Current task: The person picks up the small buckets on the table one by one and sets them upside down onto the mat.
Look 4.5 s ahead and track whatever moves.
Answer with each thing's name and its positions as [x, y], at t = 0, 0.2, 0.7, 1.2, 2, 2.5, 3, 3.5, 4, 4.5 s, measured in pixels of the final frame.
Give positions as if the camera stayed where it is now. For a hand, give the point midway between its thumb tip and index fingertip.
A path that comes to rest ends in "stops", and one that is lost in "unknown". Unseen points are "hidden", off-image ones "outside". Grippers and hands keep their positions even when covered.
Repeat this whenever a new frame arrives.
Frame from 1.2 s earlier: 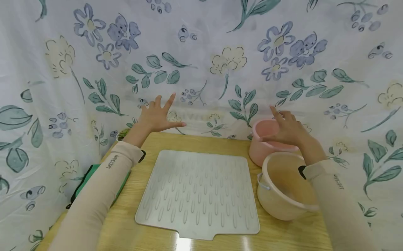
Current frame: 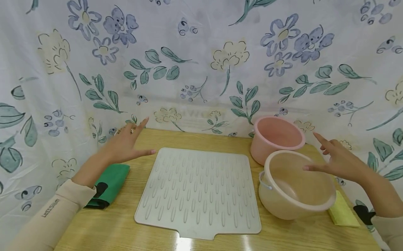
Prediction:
left hand: [147, 134] [144, 139] [141, 153] [142, 160] [146, 174] [147, 181] [146, 188] [144, 190] [143, 191] unknown
right hand: [306, 149] [308, 155] [319, 174] [324, 181] [324, 183] [326, 183] unknown

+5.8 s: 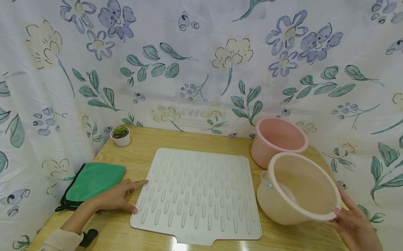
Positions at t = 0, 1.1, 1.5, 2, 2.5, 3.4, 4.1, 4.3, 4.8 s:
cream plastic bucket with blue handle: [297, 189] [283, 183] [277, 182] [269, 180] [263, 180] [253, 179] [246, 176] [244, 175] [241, 174]
left hand: [139, 194] [139, 194] [139, 194] [139, 195] [139, 194] [148, 182] [162, 170] [166, 169] [172, 169]
right hand: [332, 196] [317, 193] [310, 191] [302, 190] [295, 189] [285, 189] [277, 185] [276, 184] [273, 183]

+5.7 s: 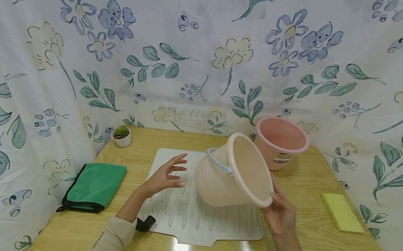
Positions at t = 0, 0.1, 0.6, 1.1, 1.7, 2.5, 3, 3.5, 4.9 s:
cream plastic bucket with blue handle: [234, 172] [233, 172] [228, 173] [225, 174] [224, 172] [220, 169] [217, 169] [214, 168] [185, 161]
right hand: [266, 182] [265, 182] [260, 182] [256, 183] [256, 182] [254, 180] [249, 179] [245, 178] [252, 178]

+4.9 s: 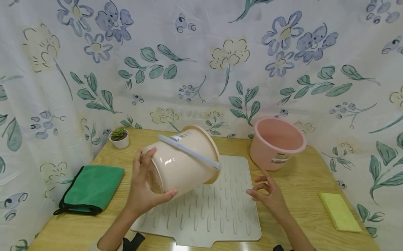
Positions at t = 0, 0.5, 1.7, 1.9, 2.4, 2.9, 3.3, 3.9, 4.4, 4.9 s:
cream plastic bucket with blue handle: [183, 162] [170, 164] [156, 176] [154, 178] [147, 181] [153, 181] [158, 178] stops
left hand: [161, 170] [151, 172] [144, 177] [144, 179] [138, 178] [150, 172] [166, 163] [171, 160] [172, 159] [174, 158]
right hand: [250, 178] [269, 169] [298, 156] [298, 153] [299, 147] [301, 145] [298, 145] [297, 144] [294, 142] [293, 142]

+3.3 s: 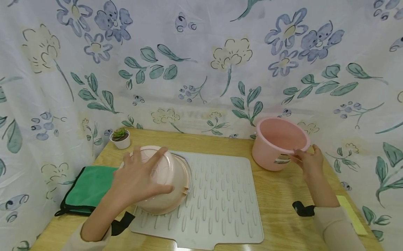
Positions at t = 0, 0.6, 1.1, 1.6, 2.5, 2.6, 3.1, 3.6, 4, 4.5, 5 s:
left hand: [166, 165] [171, 162] [173, 161] [174, 159] stops
right hand: [302, 146] [300, 146] [297, 144] [297, 143] [297, 144] [297, 144] [298, 146] [297, 148] [298, 150] [298, 153] [298, 157]

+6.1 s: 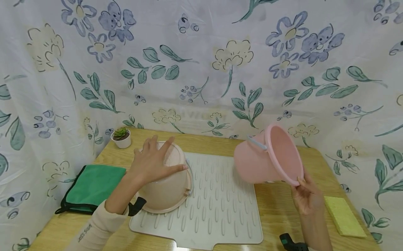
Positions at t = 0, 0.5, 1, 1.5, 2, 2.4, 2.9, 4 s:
pink plastic bucket with blue handle: [270, 157] [269, 157] [269, 159] [267, 160] [265, 162] [262, 165] [259, 166] [254, 170]
left hand: [175, 151] [174, 147] [180, 146] [189, 149] [197, 152] [203, 157] [209, 157] [213, 159]
right hand: [295, 170] [295, 171] [295, 173] [294, 175] [291, 176] [288, 178] [286, 179] [282, 185]

